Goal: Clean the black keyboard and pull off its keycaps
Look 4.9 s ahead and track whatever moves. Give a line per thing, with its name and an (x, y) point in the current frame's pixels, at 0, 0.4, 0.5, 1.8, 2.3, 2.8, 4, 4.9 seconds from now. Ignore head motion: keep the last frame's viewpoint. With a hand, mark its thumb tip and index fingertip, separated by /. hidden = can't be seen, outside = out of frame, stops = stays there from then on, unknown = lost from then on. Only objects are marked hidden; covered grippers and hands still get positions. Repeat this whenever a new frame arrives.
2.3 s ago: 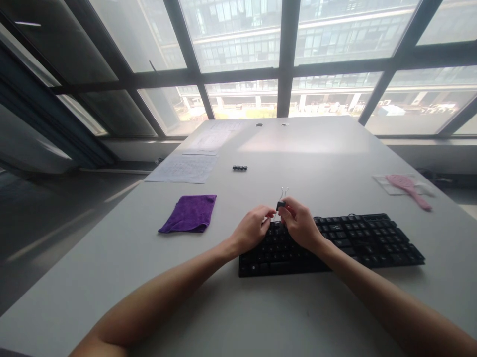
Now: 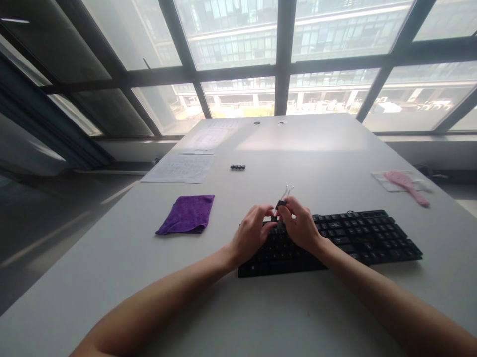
wire keycap puller with black handle: (281, 204) (281, 202) (282, 201) (284, 199) (285, 198) (273, 198) (272, 211) (276, 213)
black keyboard: (326, 243) (326, 243) (326, 243) (326, 243) (326, 243) (318, 241) (312, 242) (313, 242)
black keycap: (274, 219) (277, 217) (277, 217) (248, 165) stops
left hand: (273, 223)/(275, 213) (275, 222)/(281, 218) (275, 222)/(281, 217) (247, 169)/(248, 167) (247, 165)/(246, 157) (261, 229)/(270, 224) (273, 224)/(274, 223) (278, 219)/(274, 223)
right hand: (281, 207)/(281, 211) (280, 205)/(280, 210) (280, 205)/(281, 209) (282, 201)/(282, 206) (282, 201)/(282, 205) (272, 200)/(273, 206) (275, 212)/(278, 222) (278, 212)/(276, 220)

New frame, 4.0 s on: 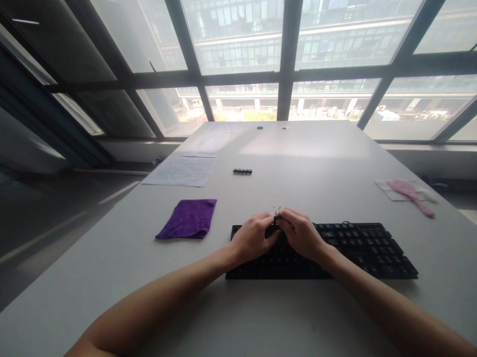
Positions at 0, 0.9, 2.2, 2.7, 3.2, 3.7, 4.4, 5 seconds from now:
wire keycap puller with black handle: (277, 218) (281, 220) (291, 205) (287, 206) (290, 204) (296, 201) (285, 212) (285, 218)
left hand: (278, 232)/(278, 230) (283, 226)/(278, 230) (257, 184)/(257, 181) (254, 175)/(255, 172) (252, 168)/(252, 162) (280, 227)/(287, 226) (276, 227)/(286, 224) (287, 229)/(286, 231)
right hand: (280, 220)/(283, 229) (283, 219)/(281, 227) (288, 207)/(289, 212) (286, 209)/(286, 213) (288, 208)/(287, 213) (294, 204)/(294, 210) (286, 213)/(288, 221) (288, 220)/(286, 226)

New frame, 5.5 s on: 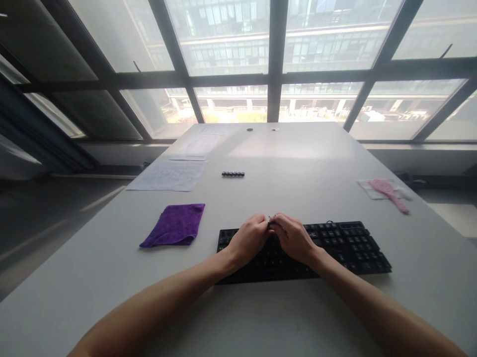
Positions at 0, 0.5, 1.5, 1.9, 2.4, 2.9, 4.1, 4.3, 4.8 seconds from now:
wire keycap puller with black handle: (270, 223) (271, 223) (280, 211) (281, 208) (288, 204) (285, 205) (284, 205) (280, 209) (277, 215)
black keycap: hidden hidden (274, 226) (276, 227) (248, 177) stops
left hand: (273, 228)/(271, 234) (273, 230)/(270, 235) (271, 230)/(278, 223) (272, 229)/(279, 222) (247, 179)/(247, 175) (247, 178)/(248, 177) (269, 227)/(279, 219) (267, 230)/(277, 220) (272, 232)/(278, 230)
right hand: (274, 224)/(275, 233) (274, 224)/(274, 232) (280, 215)/(279, 217) (280, 211)/(279, 213) (286, 205)/(285, 210) (284, 206)/(283, 211) (283, 206)/(284, 211) (279, 210)/(280, 215) (278, 218)/(280, 225)

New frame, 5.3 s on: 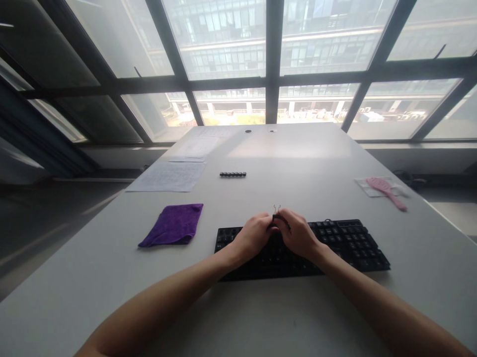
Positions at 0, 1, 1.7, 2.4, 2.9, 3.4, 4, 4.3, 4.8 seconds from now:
wire keycap puller with black handle: (276, 216) (281, 211) (285, 206) (285, 206) (285, 206) (284, 207) (284, 206) (287, 205) (294, 198)
black keycap: hidden (274, 222) (280, 223) (279, 225) (252, 177) (249, 174) stops
left hand: (277, 227)/(276, 231) (277, 225)/(278, 219) (276, 228)/(284, 224) (277, 226)/(284, 220) (252, 180)/(253, 179) (248, 176)/(249, 175) (247, 176)/(248, 174) (245, 172)/(246, 166) (271, 222)/(282, 218)
right hand: (277, 220)/(278, 227) (282, 214)/(282, 216) (284, 210)/(283, 211) (284, 209)/(283, 211) (283, 209)/(282, 214) (281, 211)/(281, 214) (282, 211)/(281, 213) (285, 209)/(285, 212) (292, 200)/(291, 204)

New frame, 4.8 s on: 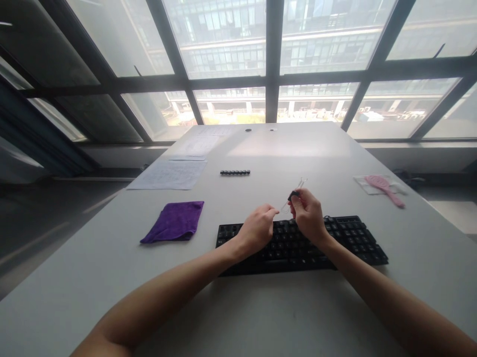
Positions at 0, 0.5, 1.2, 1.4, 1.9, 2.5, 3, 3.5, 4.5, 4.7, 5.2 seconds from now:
wire keycap puller with black handle: (294, 194) (285, 204) (283, 213) (283, 213) (284, 214) (289, 211) (291, 204) (292, 203) (291, 203) (290, 203) (298, 199)
black keycap: hidden hidden hidden hidden hidden (281, 218) (284, 219) (283, 218) (252, 170) stops
left hand: (271, 219)/(282, 215) (272, 222)/(285, 219) (282, 227)/(281, 227) (283, 225)/(280, 227) (284, 224)/(280, 227) (285, 223)/(287, 219) (283, 223)/(289, 219) (280, 219)/(285, 215) (252, 175)/(253, 170) (252, 175)/(253, 170) (264, 182)/(266, 176)
right hand: (292, 197)/(291, 200) (283, 206)/(283, 210) (285, 216)/(283, 221) (285, 215)/(284, 222) (285, 216)/(283, 222) (290, 213)/(289, 218) (291, 207)/(290, 208) (291, 205)/(290, 206) (289, 205)/(289, 208) (289, 205)/(289, 209) (297, 199)/(295, 204)

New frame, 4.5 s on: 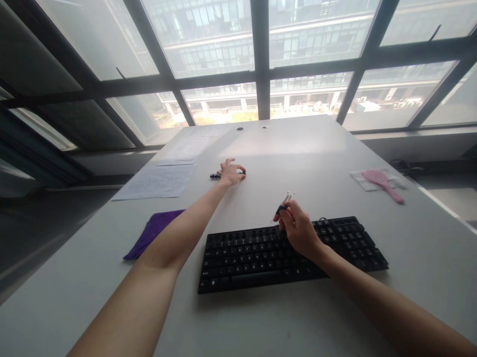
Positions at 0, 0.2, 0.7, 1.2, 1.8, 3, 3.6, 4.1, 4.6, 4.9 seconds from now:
wire keycap puller with black handle: (282, 208) (282, 209) (290, 204) (279, 207) (278, 214) (282, 221) (287, 212) (289, 210) stops
black keyboard: (290, 254) (290, 254) (290, 254) (282, 258) stops
black keycap: hidden hidden hidden hidden hidden hidden (277, 230) (281, 230) (256, 199) (251, 180)
left hand: (245, 177)/(245, 172) (245, 177)/(245, 172) (255, 185)/(258, 179) (264, 232)/(275, 226) (268, 237)/(278, 229) (280, 233)/(280, 235) (275, 232)/(281, 225) (275, 231)/(286, 227) (258, 201)/(260, 198) (251, 183)/(252, 180)
right hand: (281, 211)/(281, 214) (281, 211)/(280, 215) (289, 204)/(288, 209) (278, 207)/(278, 212) (277, 216)/(278, 222) (283, 224)/(282, 228) (286, 215)/(286, 218) (288, 214)/(287, 214) stops

